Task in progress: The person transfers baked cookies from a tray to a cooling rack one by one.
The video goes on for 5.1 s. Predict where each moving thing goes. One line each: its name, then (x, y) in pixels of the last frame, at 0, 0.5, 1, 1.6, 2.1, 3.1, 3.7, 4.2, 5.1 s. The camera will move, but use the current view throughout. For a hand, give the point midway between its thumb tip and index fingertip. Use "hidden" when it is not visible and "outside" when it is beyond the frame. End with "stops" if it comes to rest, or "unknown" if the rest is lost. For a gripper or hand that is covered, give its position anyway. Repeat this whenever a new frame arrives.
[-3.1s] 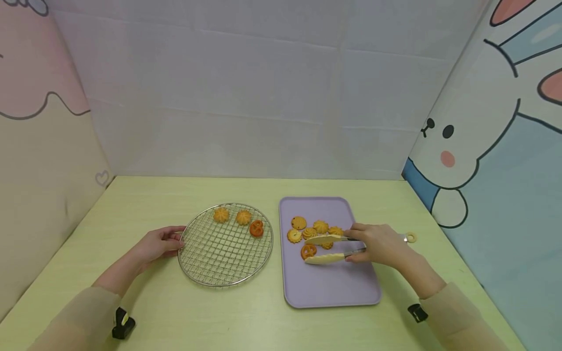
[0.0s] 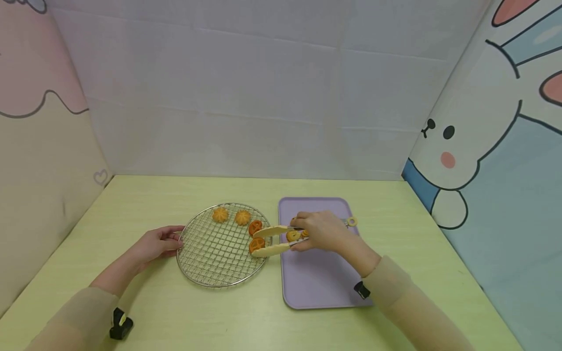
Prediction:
yellow-tipped metal tongs: (291, 237) (295, 233) (305, 229) (325, 225) (345, 224) (366, 232) (369, 233) stops
right hand: (290, 239) (294, 235) (304, 232) (325, 229) (344, 229) (368, 236) (370, 237) stops

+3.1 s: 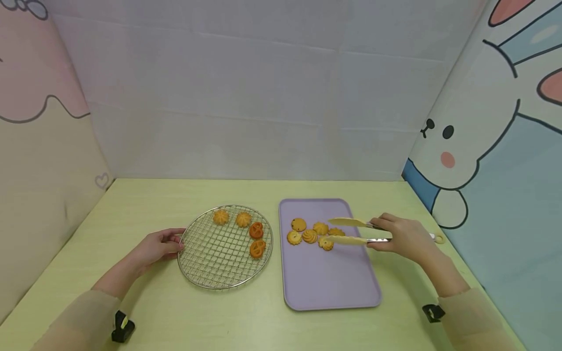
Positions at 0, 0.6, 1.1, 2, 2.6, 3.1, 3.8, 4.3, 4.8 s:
yellow-tipped metal tongs: (367, 233) (369, 234) (370, 233) (371, 231) (368, 225) (361, 222) (339, 228) (320, 234) (303, 238)
golden swirl cookie: (336, 233) (336, 233) (336, 233) (336, 231) (333, 224) (320, 221) (295, 227) (277, 235) (259, 241)
right hand: (369, 237) (371, 238) (371, 237) (373, 234) (370, 229) (361, 226) (339, 234) (321, 238) (303, 241)

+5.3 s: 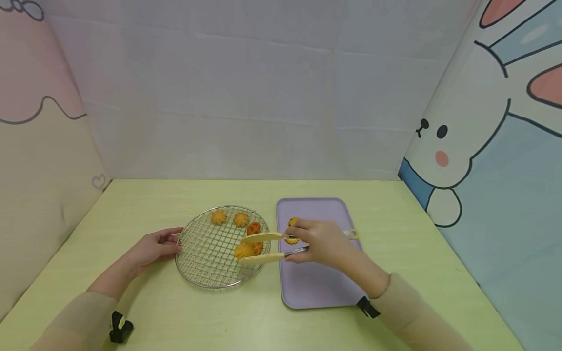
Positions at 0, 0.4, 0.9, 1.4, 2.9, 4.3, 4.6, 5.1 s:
yellow-tipped metal tongs: (284, 246) (279, 248) (275, 252) (274, 253) (308, 236) (352, 232) (354, 233) (356, 237)
golden swirl cookie: (243, 252) (240, 254) (240, 261) stops
right hand: (285, 247) (279, 250) (275, 254) (275, 255) (309, 239) (355, 234) (356, 235) (356, 240)

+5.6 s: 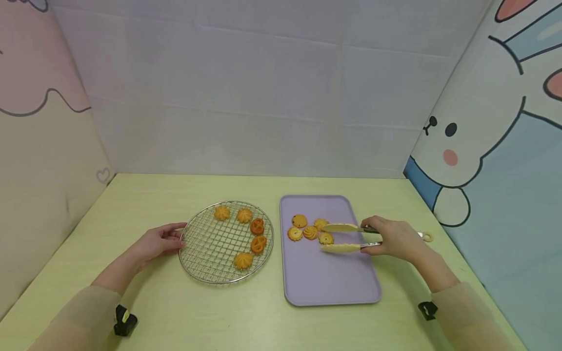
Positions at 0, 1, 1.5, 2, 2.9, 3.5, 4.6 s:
yellow-tipped metal tongs: (361, 238) (361, 237) (360, 238) (359, 237) (353, 226) (344, 217) (310, 217)
pale ring-shaped cookie: (326, 239) (326, 239) (327, 240) (325, 239) (315, 229) (302, 220) (269, 219)
right hand: (361, 239) (360, 239) (360, 239) (359, 239) (353, 229) (344, 222) (311, 220)

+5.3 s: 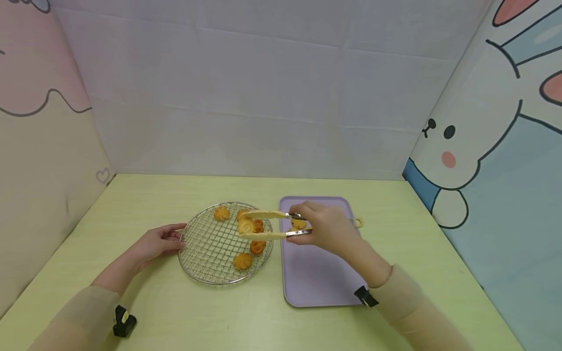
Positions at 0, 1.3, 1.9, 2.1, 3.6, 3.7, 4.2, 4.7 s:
yellow-tipped metal tongs: (286, 225) (259, 254) (256, 257) (256, 258) (284, 235) (288, 233) (307, 229) (325, 226)
pale ring-shaped cookie: (247, 226) (222, 265) (221, 269) stops
right hand: (288, 228) (257, 256) (255, 259) (255, 259) (286, 239) (290, 237) (308, 232) (326, 230)

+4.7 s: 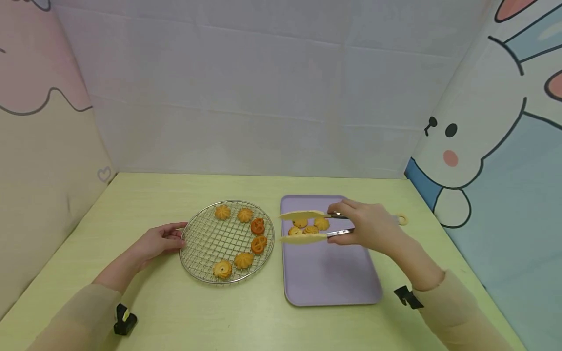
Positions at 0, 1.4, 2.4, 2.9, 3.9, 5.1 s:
yellow-tipped metal tongs: (327, 225) (355, 221) (356, 221) (355, 221) (355, 220) (358, 216)
right hand: (328, 229) (355, 226) (357, 223) (354, 223) (355, 222) (359, 219)

